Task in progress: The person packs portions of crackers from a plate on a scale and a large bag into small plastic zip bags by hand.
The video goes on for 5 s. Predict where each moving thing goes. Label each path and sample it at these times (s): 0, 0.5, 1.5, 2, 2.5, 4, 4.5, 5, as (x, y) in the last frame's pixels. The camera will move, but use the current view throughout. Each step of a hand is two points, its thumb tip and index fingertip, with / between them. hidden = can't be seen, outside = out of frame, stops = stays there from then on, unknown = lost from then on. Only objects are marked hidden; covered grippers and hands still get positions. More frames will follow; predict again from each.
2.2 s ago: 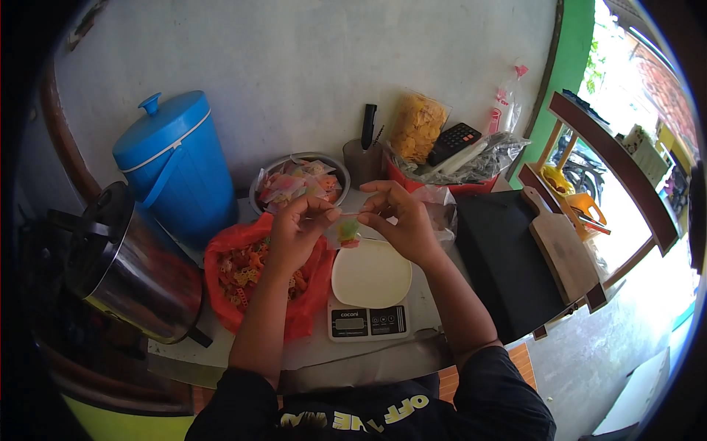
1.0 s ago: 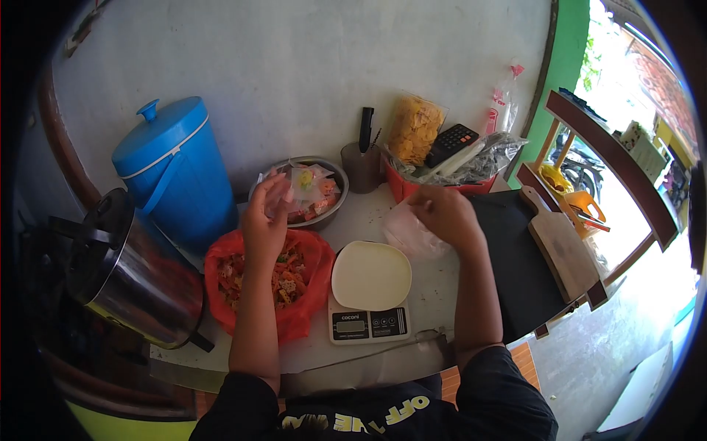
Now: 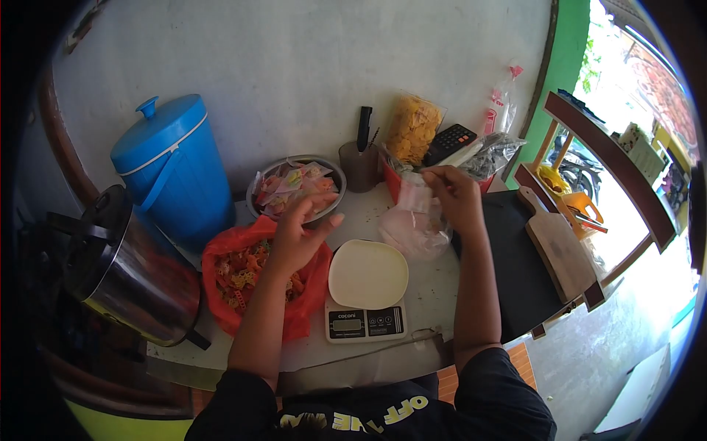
small clear zip bag: (415, 194) (291, 192) (213, 208) (210, 208) (213, 211) stops
large red plastic bag of crackers: (265, 278) (265, 278) (244, 284) (253, 284) stops
left hand: (339, 219)/(333, 201) (271, 200)/(266, 202) (199, 204)/(195, 195) (195, 206)/(198, 200) stops
right hand: (425, 178)/(424, 174) (353, 213)/(351, 202) (311, 255)/(303, 244) (295, 280)/(285, 262) (297, 324)/(294, 309) (308, 258)/(307, 258) (290, 273)/(277, 261) (290, 280)/(278, 271)

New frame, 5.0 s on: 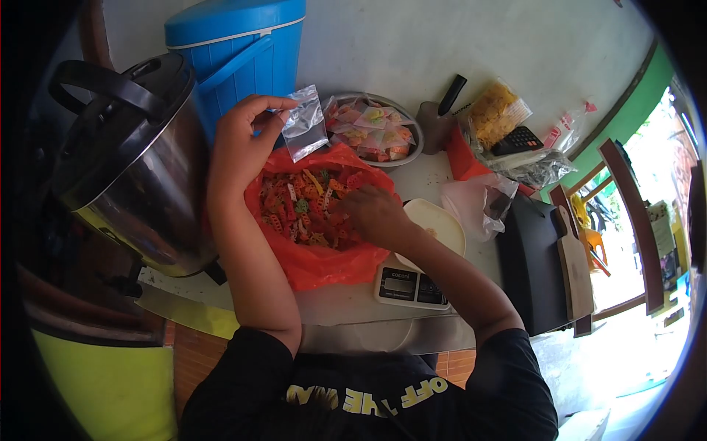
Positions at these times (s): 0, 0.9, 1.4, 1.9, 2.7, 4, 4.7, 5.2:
small clear zip bag: (304, 123) (306, 128) (303, 131) (300, 131) (305, 131) (298, 131) (336, 126) (446, 163)
pale cracker: hidden hidden hidden (349, 209) hidden hidden hidden (469, 237)
yellow cracker: hidden hidden hidden hidden hidden hidden (382, 232) (448, 255)
left hand: (287, 112)/(293, 105) (296, 112)/(298, 108) (294, 115)/(296, 111) (289, 115)/(291, 110) (295, 114)/(298, 109) (289, 117)/(292, 110) (331, 109)/(326, 98) (440, 161)/(435, 152)
right hand: (350, 224)/(342, 211) (356, 234)/(344, 224) (351, 222)/(348, 214) (358, 210)/(348, 200) (349, 236)/(338, 229) (338, 203)/(332, 198) (392, 227)/(383, 220) (457, 229)/(453, 221)

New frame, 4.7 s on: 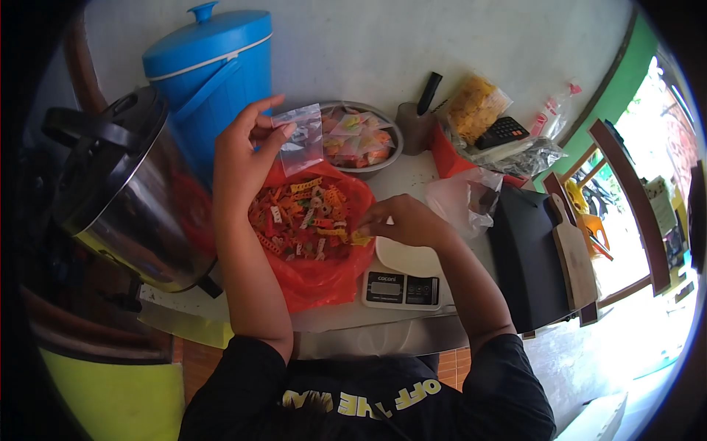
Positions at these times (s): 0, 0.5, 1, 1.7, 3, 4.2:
small clear zip bag: (299, 139) (412, 162) (408, 183) (409, 195) (408, 197) (417, 185)
pale cracker: (417, 236) (417, 236) (420, 235) (430, 186) hidden hidden
orange cracker: (403, 226) (403, 226) (403, 226) (403, 226) (433, 178) (415, 188)
pale cracker: hidden (443, 235) (443, 235) (443, 235) (443, 235) (444, 173)
yellow cracker: (360, 237) (428, 255) stops
left hand: (291, 123)/(287, 113) (406, 161)/(400, 152) (407, 172)/(405, 164) (418, 196)/(414, 176) (423, 196)/(416, 173) (421, 185)/(412, 166)
right hand: (369, 231)/(361, 225) (439, 228)/(435, 220) (427, 238)/(423, 224) (441, 195)/(444, 184) (444, 188)/(452, 176) (445, 184)/(453, 176)

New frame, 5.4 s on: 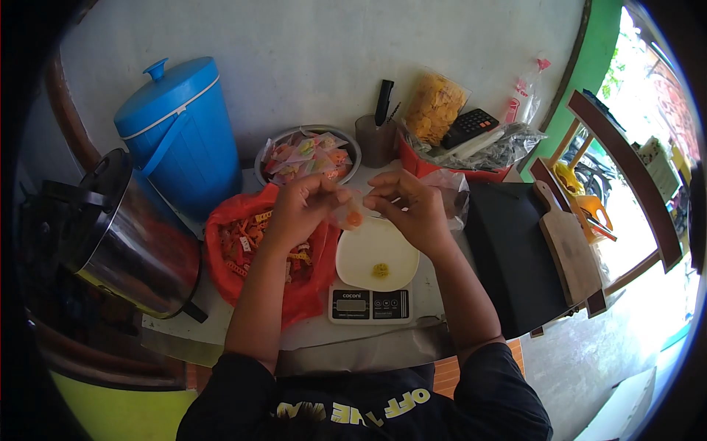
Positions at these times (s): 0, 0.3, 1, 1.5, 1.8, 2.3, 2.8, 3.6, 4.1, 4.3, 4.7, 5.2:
small clear zip bag: (350, 212) (323, 185) (348, 210) (341, 201) (357, 207) (364, 214) (339, 184) (321, 148) hidden hidden hidden hidden
small clear zip bag: hidden hidden hidden hidden hidden hidden hidden hidden (466, 189) (414, 186) (354, 192) (359, 168)
orange cracker: (353, 219) (327, 190) (343, 202) (355, 212) (362, 218) hidden hidden hidden hidden hidden hidden hidden
pale cracker: (352, 206) (318, 175) hidden hidden hidden hidden hidden hidden hidden hidden hidden hidden
yellow cracker: (380, 270) (378, 270) (364, 195) (346, 196) (352, 204) (358, 212) (337, 191) hidden hidden hidden hidden hidden
left hand: (341, 193)/(339, 194) (307, 166)/(303, 170) (352, 204)/(339, 193) (340, 180)/(337, 172) (349, 186)/(345, 182) (359, 202)/(349, 201) (334, 184)/(331, 176) (321, 180)/(317, 162) (345, 198)/(342, 177) (374, 214)/(367, 174) (347, 190)/(344, 165) (338, 176)/(325, 149)
right hand: (371, 207)/(375, 187) (386, 276)/(375, 259) (378, 202)/(383, 189) (376, 203)/(376, 174) (377, 197)/(381, 183) (371, 204)/(375, 198) (385, 204)/(386, 192) (440, 204)/(435, 194) (468, 182)/(467, 174) (436, 179)/(436, 174) (414, 181)/(419, 166) (385, 193)/(387, 190)

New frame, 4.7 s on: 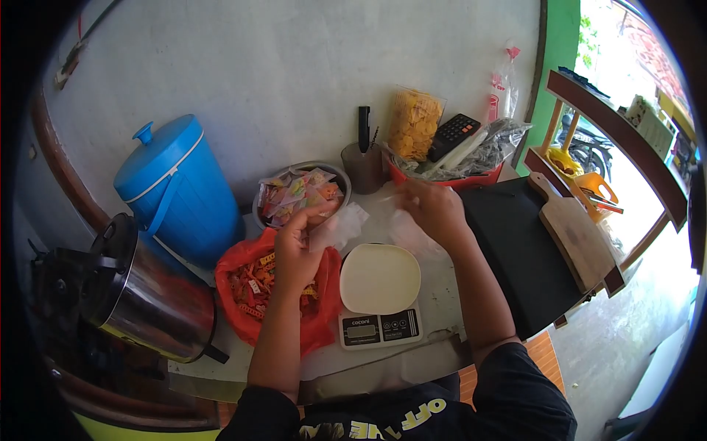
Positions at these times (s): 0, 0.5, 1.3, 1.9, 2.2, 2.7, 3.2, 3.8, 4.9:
small clear zip bag: (341, 226) (341, 203) (210, 243) (197, 238) (201, 237) (207, 235) (203, 235) (198, 235) (209, 235)
left hand: (334, 225)/(328, 202) (321, 214)/(307, 190) (203, 233)/(200, 233) (191, 234)/(190, 234) (195, 233)/(196, 233) (202, 232)/(202, 232) unknown
right hand: (398, 204)/(401, 188) (369, 222)/(372, 218) (318, 333)/(303, 320) (302, 347)/(283, 329) (299, 354)/(298, 339) (310, 301)/(306, 289) (298, 293)/(286, 284) (314, 282)/(312, 273) (291, 286)/(281, 276)

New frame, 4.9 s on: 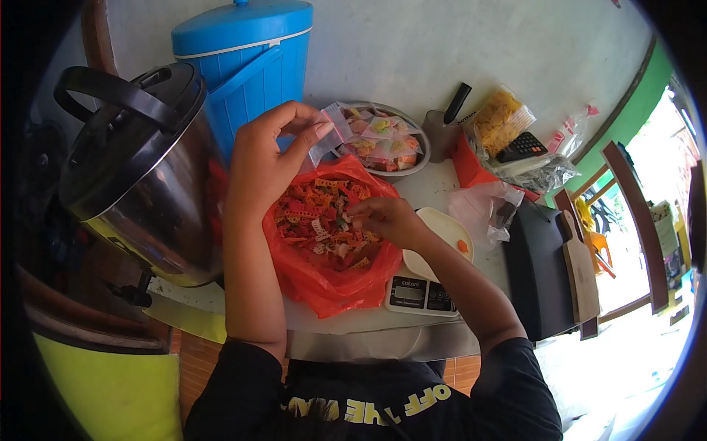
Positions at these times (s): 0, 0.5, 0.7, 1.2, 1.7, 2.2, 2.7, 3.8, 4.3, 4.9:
small clear zip bag: (328, 132) (330, 136) (329, 140) (320, 130) (321, 132) (318, 128) (354, 144) (455, 207) (394, 150) (358, 129)
orange cracker: (462, 246) (462, 246) (462, 246) (462, 246) (462, 246) (462, 246) (462, 246) hidden (380, 149) (352, 135)
pale cracker: hidden hidden hidden (383, 212) (403, 224) (421, 234) (437, 244) stops
orange cracker: hidden hidden hidden hidden hidden (372, 232) (435, 228) (435, 228) hidden hidden
left hand: (327, 125)/(317, 125) (336, 129)/(323, 125) (335, 132)/(322, 128) (321, 119)/(317, 99) (317, 119)/(316, 105) (311, 115)/(312, 105) (358, 135)/(344, 111) (453, 204)/(451, 192) (395, 131)/(387, 126) (355, 110)/(348, 106)
right hand: (358, 225)/(349, 211) (370, 248)/(358, 239) (339, 262)/(326, 251) (386, 218)/(379, 204) (390, 236)/(383, 228) (380, 243)/(380, 228) (468, 240)/(464, 224) (480, 213)/(480, 200) (425, 239)/(419, 232) (401, 229)/(400, 217)

